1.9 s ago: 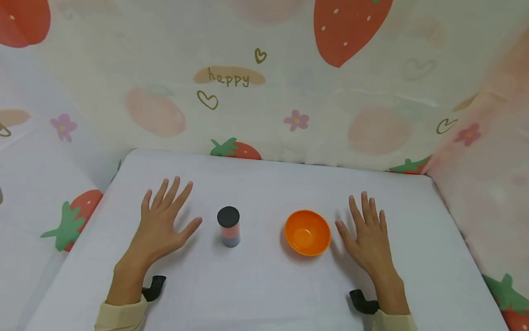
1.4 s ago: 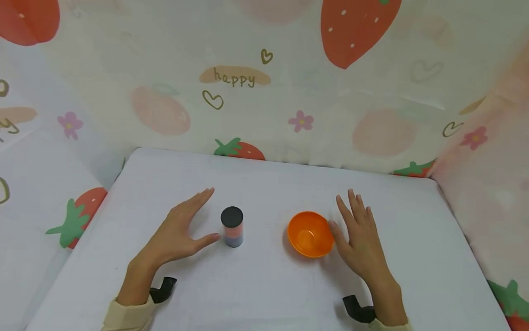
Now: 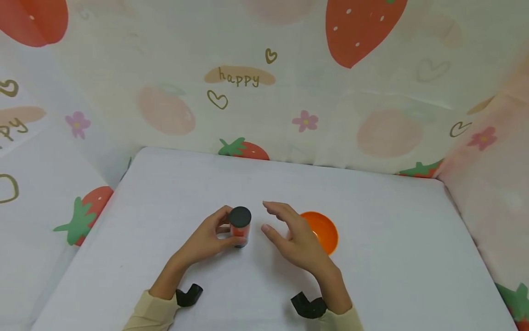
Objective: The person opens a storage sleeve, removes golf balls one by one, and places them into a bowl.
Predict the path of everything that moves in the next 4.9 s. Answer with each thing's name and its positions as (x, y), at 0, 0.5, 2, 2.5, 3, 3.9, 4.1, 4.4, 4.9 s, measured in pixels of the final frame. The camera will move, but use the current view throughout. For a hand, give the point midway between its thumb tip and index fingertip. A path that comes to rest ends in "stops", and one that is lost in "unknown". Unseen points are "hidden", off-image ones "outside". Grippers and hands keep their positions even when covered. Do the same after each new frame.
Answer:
clear plastic storage sleeve: (240, 231) (240, 234) (239, 231) (238, 232) (234, 232) (228, 224) stops
round black cap: (240, 216) (260, 226) (261, 228) (261, 229) (257, 230) (257, 230) (251, 235) (251, 237) (253, 241)
orange golf ball: (240, 228) (250, 230) (249, 230) (248, 231) (246, 231) (239, 220) (238, 220) (235, 217) (237, 222)
orange golf ball: (240, 234) (239, 235) (234, 231) (233, 233) (228, 232) (223, 227) stops
blue golf ball: (241, 243) (226, 238) (223, 236) (221, 237) (216, 237) (209, 231) stops
left hand: (242, 227) (249, 230) (243, 228) (242, 230) (238, 230) (231, 223) (231, 222) stops
right hand: (259, 213) (255, 223) (255, 226) (255, 227) (252, 227) (250, 226) (246, 231) (246, 232) (248, 235)

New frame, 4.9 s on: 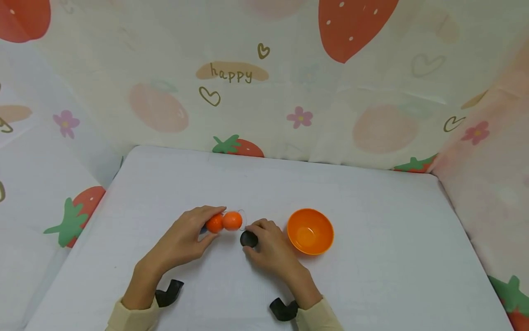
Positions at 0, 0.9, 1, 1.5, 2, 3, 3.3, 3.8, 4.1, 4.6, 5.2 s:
orange golf ball: (232, 221) (234, 217) (234, 218) (234, 219) (239, 219) (280, 215) (293, 219) (300, 222) (301, 224) (303, 227) (311, 241)
orange golf ball: (214, 223) (217, 219) (217, 219) (216, 216) (222, 215) (219, 217) stops
blue golf ball: (203, 228) (202, 224) (202, 224) (200, 210) (202, 209) (202, 222) stops
right hand: (243, 234) (249, 214) (249, 214) (245, 216) (242, 216) (276, 210) (288, 213) (294, 216) stops

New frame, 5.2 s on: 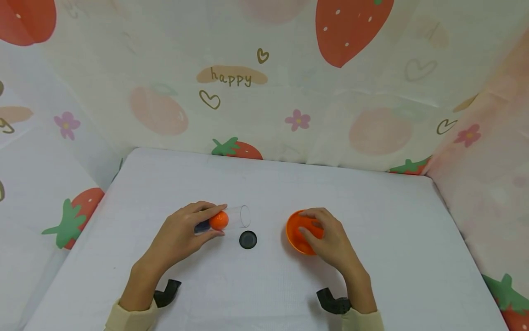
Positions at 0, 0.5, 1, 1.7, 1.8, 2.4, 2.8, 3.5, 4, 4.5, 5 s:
orange golf ball: (219, 220) (222, 221) (225, 224) (225, 224) (228, 225) (256, 228) (263, 225) (285, 221) (294, 223) (298, 223) (297, 226)
blue golf ball: (203, 225) (206, 228) (208, 228) (209, 217) (211, 217) (236, 225) (233, 223) (209, 226) stops
right hand: (295, 219) (283, 220) (269, 221) (254, 223) (253, 223) (252, 222) (259, 220) (279, 217) (287, 218) (291, 219) (290, 222)

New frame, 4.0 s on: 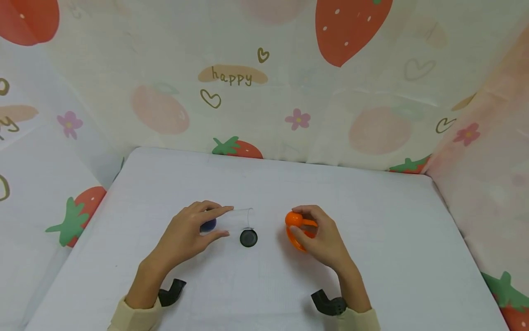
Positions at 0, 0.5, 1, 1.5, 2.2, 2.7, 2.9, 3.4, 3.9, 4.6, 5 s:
blue golf ball: (208, 223) (208, 224) (208, 223) (208, 223) (208, 222) (210, 223) (210, 223) (210, 222) (210, 220) (211, 214) (230, 222)
right hand: (288, 216) (291, 217) (290, 220) (293, 216) (284, 215) (276, 218) (272, 219) (267, 219) (264, 219) (253, 222) (253, 223)

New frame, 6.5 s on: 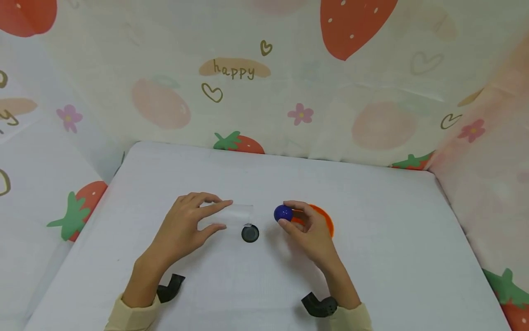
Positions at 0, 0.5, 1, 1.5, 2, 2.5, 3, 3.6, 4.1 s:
blue golf ball: (283, 214) (312, 211) (316, 215) (316, 220) stops
left hand: (228, 212) (227, 211) (229, 211) (229, 210) (228, 207) (226, 209) (225, 211) (223, 215) (212, 209)
right hand: (277, 209) (303, 207) (307, 212) (310, 212) (312, 208) (311, 208) (312, 208) (311, 208) (322, 204)

